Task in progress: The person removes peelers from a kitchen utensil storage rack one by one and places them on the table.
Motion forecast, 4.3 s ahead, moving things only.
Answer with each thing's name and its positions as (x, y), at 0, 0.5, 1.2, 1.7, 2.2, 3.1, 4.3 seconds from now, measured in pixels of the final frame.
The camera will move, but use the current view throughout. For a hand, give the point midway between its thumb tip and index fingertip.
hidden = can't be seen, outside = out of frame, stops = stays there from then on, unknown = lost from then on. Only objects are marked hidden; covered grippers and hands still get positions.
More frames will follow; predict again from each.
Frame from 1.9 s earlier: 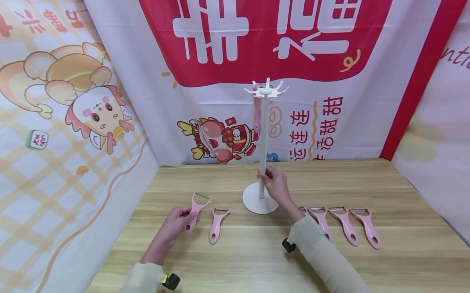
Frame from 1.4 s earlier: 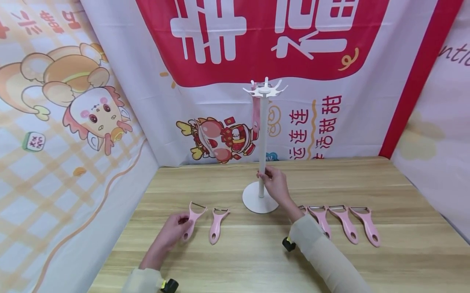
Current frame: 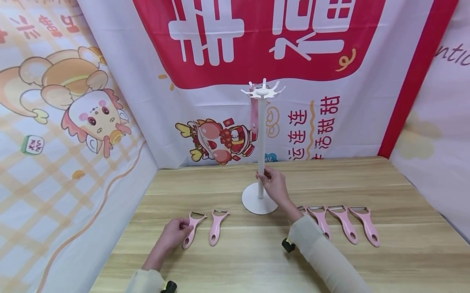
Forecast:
pink peeler: (254, 110) (254, 110) (254, 110) (254, 110) (254, 110) (254, 110) (249, 100)
left hand: (188, 226) (185, 219) (204, 185) (221, 162) (233, 136) (253, 105) (248, 100)

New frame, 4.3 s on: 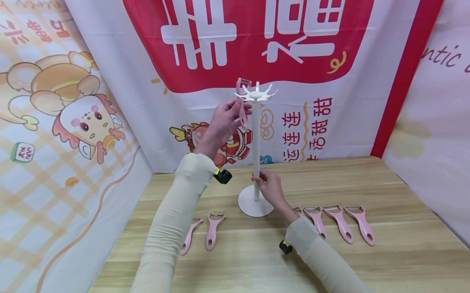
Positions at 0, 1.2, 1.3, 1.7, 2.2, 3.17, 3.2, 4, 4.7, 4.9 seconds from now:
pink peeler: (242, 103) (224, 125) (222, 128) (220, 139) (218, 148) (208, 167) (208, 167) (198, 184) (189, 199) (186, 204)
left hand: (241, 103) (224, 125) (223, 128) (219, 137) (217, 147) (207, 166) (206, 167) (197, 184) (187, 199) (185, 204)

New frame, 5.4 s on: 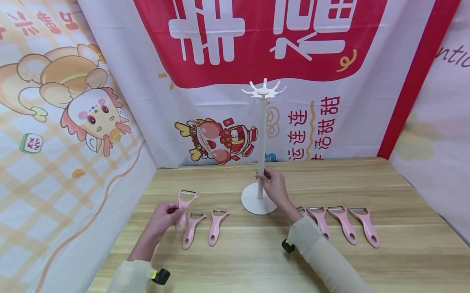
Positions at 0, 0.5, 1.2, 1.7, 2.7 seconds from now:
pink peeler: (183, 208) (177, 217) (173, 224) stops
left hand: (182, 210) (177, 217) (172, 223) stops

